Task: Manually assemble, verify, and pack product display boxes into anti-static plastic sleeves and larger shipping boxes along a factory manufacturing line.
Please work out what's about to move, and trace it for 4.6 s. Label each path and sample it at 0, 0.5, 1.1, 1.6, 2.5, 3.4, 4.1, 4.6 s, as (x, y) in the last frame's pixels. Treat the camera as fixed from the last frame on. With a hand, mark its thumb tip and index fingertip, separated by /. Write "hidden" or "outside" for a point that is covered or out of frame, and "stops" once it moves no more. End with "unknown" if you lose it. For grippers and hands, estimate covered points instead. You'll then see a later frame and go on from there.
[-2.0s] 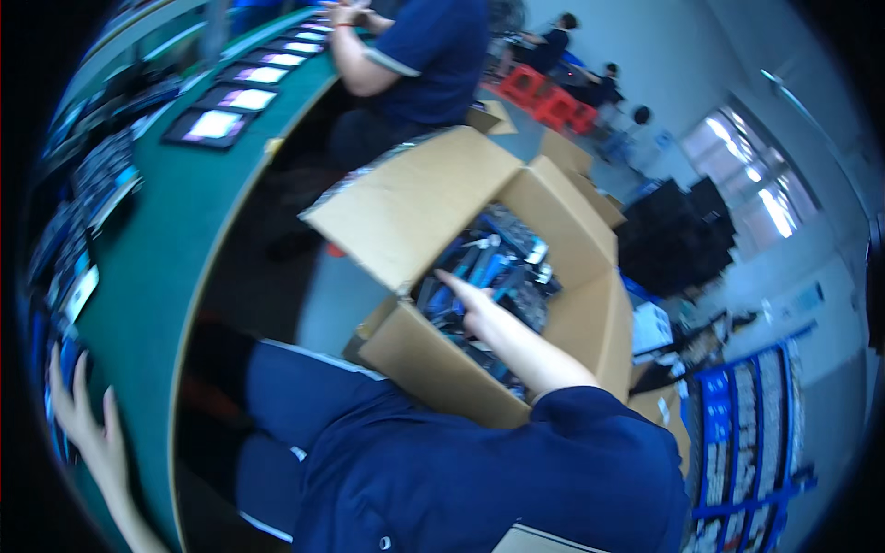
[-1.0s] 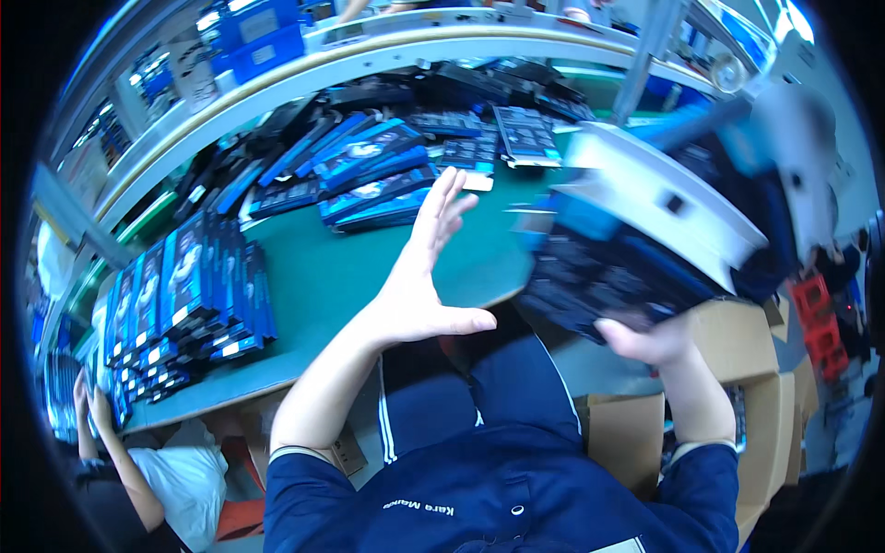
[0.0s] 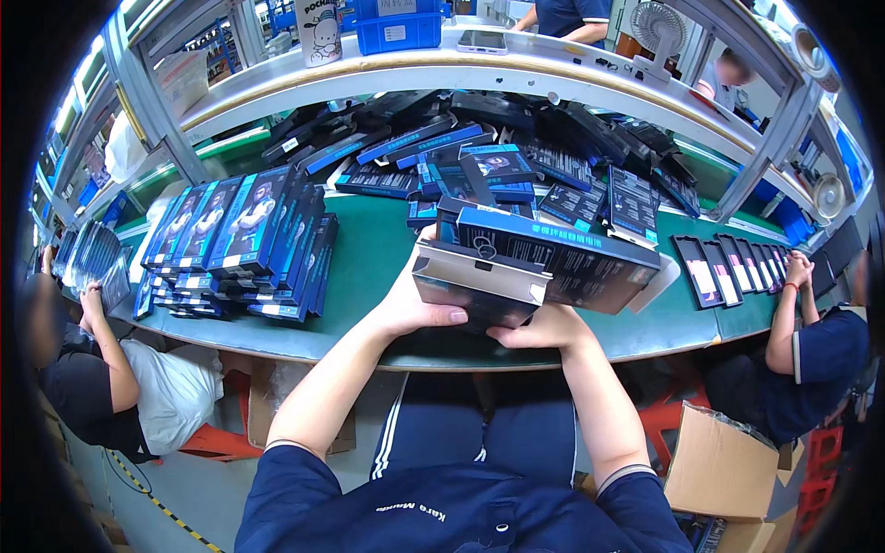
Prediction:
bunch of blue and black display boxes: (480, 286) (469, 282) (498, 292) (504, 320) (498, 324) (524, 254) (517, 271) (632, 196)
blue battery display box: (567, 259) (580, 246) (511, 183) (506, 188) (490, 185) (422, 170) (470, 165) (470, 165)
left hand: (463, 321)/(450, 221) (447, 285)/(439, 217) (485, 313)/(401, 200) (500, 340)/(415, 226) (504, 336)/(475, 286) (479, 297)/(384, 220) (504, 357)/(440, 230) (510, 263)/(504, 190)
right hand: (489, 341)/(481, 291) (513, 259)/(495, 244) (559, 215)/(500, 196) (551, 210)/(545, 172) (533, 200)/(528, 187) (531, 269)/(561, 204) (517, 354)/(503, 306) (647, 189)/(635, 185)

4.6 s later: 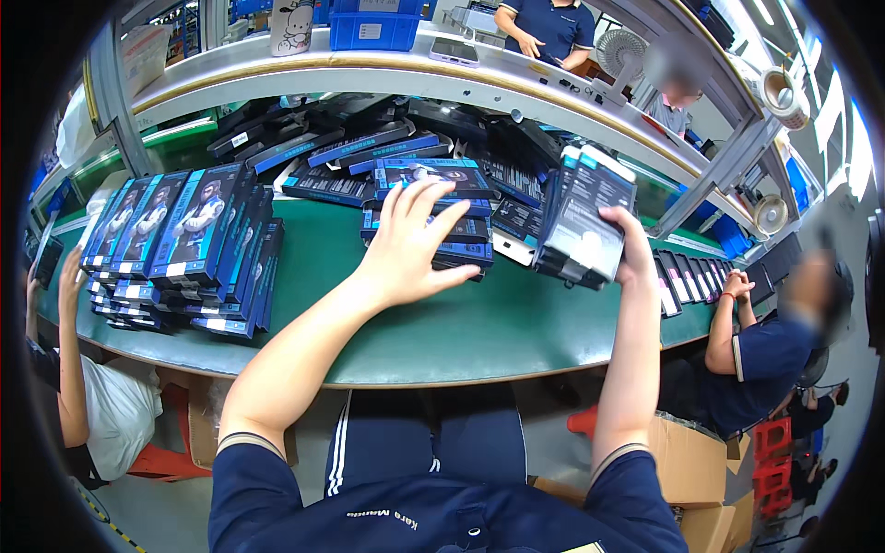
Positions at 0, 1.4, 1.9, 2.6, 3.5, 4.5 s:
bunch of blue and black display boxes: (586, 214) (530, 194) stops
blue battery display box: hidden (453, 218) (453, 218) (453, 218) (441, 230) (426, 362)
left hand: (468, 276)/(467, 203) (452, 273)/(462, 213) (454, 273)/(457, 208) (434, 258)/(442, 214) (427, 241)/(440, 216) (438, 415)/(473, 347)
right hand: (602, 210)/(590, 205) (601, 203)/(600, 206) (602, 206)/(599, 211) (598, 210)/(602, 213) (595, 204)/(606, 205) (615, 295)/(617, 294)

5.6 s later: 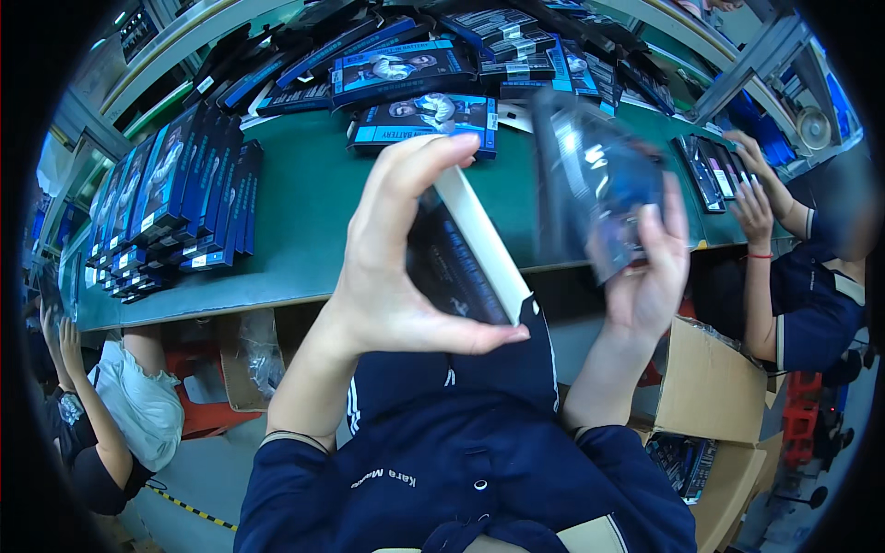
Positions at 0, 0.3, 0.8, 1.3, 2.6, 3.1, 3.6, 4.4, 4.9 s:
blue battery display box: (463, 256) (452, 260) (455, 246) (425, 185) (327, 181) (286, 206) stops
blue battery display box: (422, 122) (422, 122) (422, 122) (422, 122) (424, 124) (391, 157) (423, 248) (488, 248) (449, 249)
black tray with sleeved battery: (602, 187) (608, 206) (588, 149) (418, 183) hidden hidden hidden hidden hidden
black tray with sleeved battery: hidden hidden hidden hidden (691, 164) (691, 164) (683, 189) (583, 185) (575, 171)
left hand: (507, 326)/(479, 141) (487, 310)/(463, 118) (506, 282)/(469, 102) (512, 251)/(376, 153) (367, 241)/(300, 171) (376, 217)/(384, 162) (419, 257)/(434, 193) (510, 308)/(487, 131) (500, 298)/(425, 90)
right hand: (642, 213)/(660, 171) (694, 194)/(743, 125) (663, 137)/(676, 41) (488, 170)/(453, 142) (372, 114)/(391, 51) (471, 190)/(443, 166) (699, 197)/(710, 213) (634, 168)/(640, 161) (679, 141)/(715, 132)

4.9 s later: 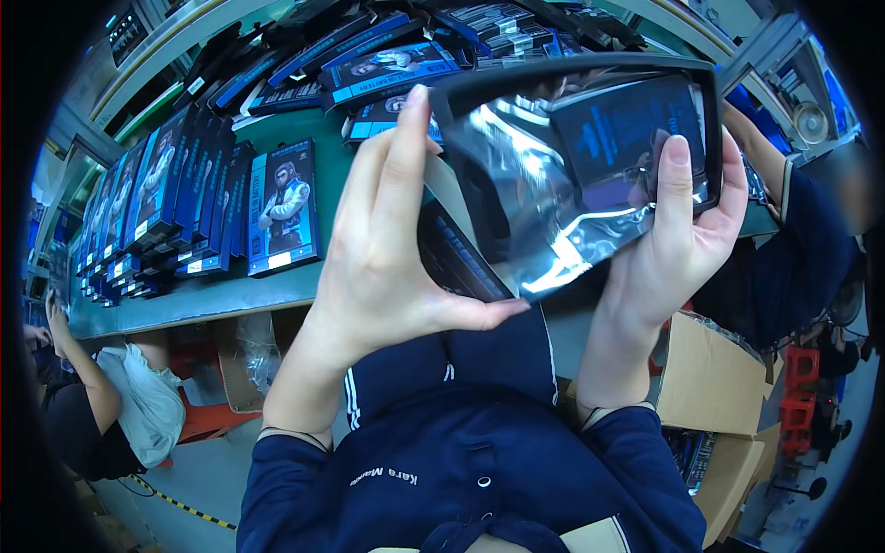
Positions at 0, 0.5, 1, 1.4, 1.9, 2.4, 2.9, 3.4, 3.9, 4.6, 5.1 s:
blue battery display box: (456, 256) (479, 249) (456, 176) (447, 166) (360, 157) (270, 205) stops
blue battery display box: (387, 69) (387, 69) (387, 69) (387, 69) (385, 65) (374, 147) (480, 248) (451, 251) (489, 251) (396, 179) (383, 188)
black tray with sleeved battery: (581, 173) (616, 164) (446, 161) hidden hidden hidden hidden hidden hidden hidden hidden
black tray with sleeved battery: hidden hidden (665, 151) (665, 151) (665, 151) (665, 151) (658, 196) (609, 225) (611, 176) (367, 172) hidden
left hand: (504, 300)/(429, 90) (557, 283)/(396, 66) (509, 231)/(408, 149) (425, 131)/(381, 115) (409, 244)/(326, 140) (367, 223)/(317, 134) (442, 288)/(454, 231) (500, 292)/(524, 217) (512, 318)/(490, 119) (475, 235)/(334, 147) (342, 153)/(314, 144)
right hand: (685, 145)/(720, 135) (654, 118)/(735, 61) (513, 150)/(503, 93) (488, 145)/(526, 117) (378, 116)/(381, 64) (432, 155)/(400, 138) (671, 209)/(691, 218) (645, 220)/(670, 198) (649, 193)/(672, 169) (451, 173)/(431, 136) (418, 153)/(463, 125)

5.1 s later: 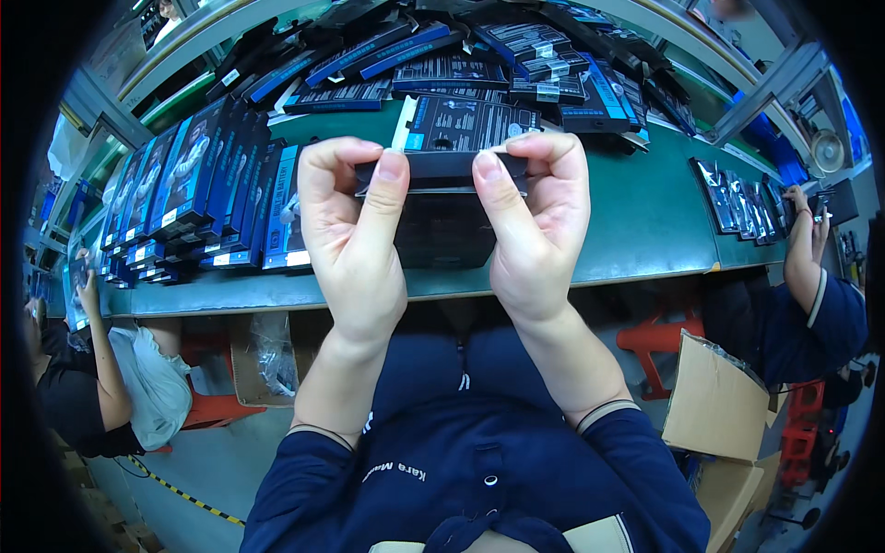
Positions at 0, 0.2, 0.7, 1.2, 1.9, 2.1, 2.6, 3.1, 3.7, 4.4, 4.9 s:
blue battery display box: (442, 205) (445, 211) (311, 191) (304, 195) (304, 195) (304, 195) (304, 195) (304, 195) (304, 195) (304, 195) hidden
blue battery display box: (509, 140) (509, 140) (503, 205) (520, 261) (454, 245) (489, 250) (491, 263) (483, 291) (468, 195) (457, 194) (329, 164)
blue battery display box: (467, 124) (467, 124) (467, 124) (467, 124) (467, 124) (467, 124) (467, 124) (467, 124) (467, 124) (467, 124) (477, 149)
black tray with sleeved battery: (714, 195) (714, 195) (714, 195) (714, 195) (688, 231) (607, 222) (636, 189) (623, 239) (472, 189) hidden hidden
left hand: (396, 164)/(367, 152) (429, 242)/(385, 160) (346, 210)/(316, 157) (513, 352)/(542, 291) (504, 280)/(504, 209) (519, 291)/(513, 186) (518, 336)/(498, 148) (514, 323)/(521, 147) (501, 229)/(414, 176) (427, 166)/(388, 134) (346, 228)/(306, 177)
right hand: (470, 172)/(513, 149) (453, 214)/(514, 176) (548, 223)/(575, 194) (691, 205)/(710, 204) (689, 246)/(737, 238) (636, 230)/(666, 189) (675, 221)/(731, 186) (672, 227)/(724, 123) (513, 189)/(490, 127) (468, 184)/(511, 149) (485, 212)/(523, 170)

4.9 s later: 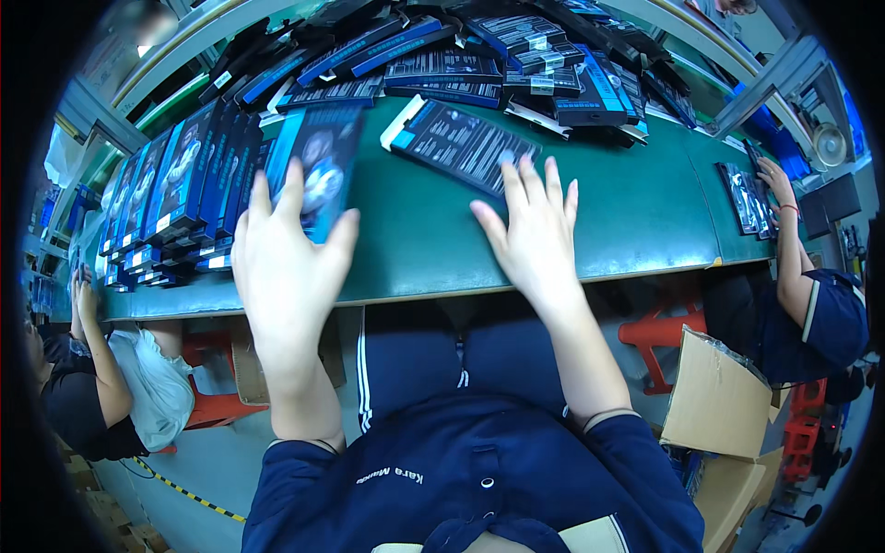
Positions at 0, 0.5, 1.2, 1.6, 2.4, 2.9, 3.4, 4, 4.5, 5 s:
blue battery display box: (311, 169) (275, 203) (275, 203) (275, 203) (275, 203) (275, 203) (275, 203) (275, 203) hidden hidden
blue battery display box: (463, 145) (450, 222) (448, 218) (515, 227) (491, 294) (461, 184) (458, 179) (450, 199) (257, 200) (257, 200)
black tray with sleeved battery: (737, 198) (737, 198) (685, 242) (668, 170) (643, 245) (450, 165) hidden hidden hidden hidden
left hand: (332, 232)/(289, 184) (438, 281)/(475, 223) (502, 251)/(501, 168) (534, 287)/(509, 118) (523, 324)/(506, 120) (536, 236)/(430, 138) (456, 165)/(414, 131) (463, 287)/(427, 168) (387, 223)/(361, 184) (449, 258)/(436, 218)
right hand: (473, 209)/(511, 165) (713, 197)/(725, 203) (697, 245)/(722, 258) (698, 208)/(706, 182) (713, 211)/(762, 142) (522, 189)/(512, 161) (517, 180)/(549, 153) (548, 261)/(570, 248) (579, 393)/(586, 389) (574, 162)/(586, 161)

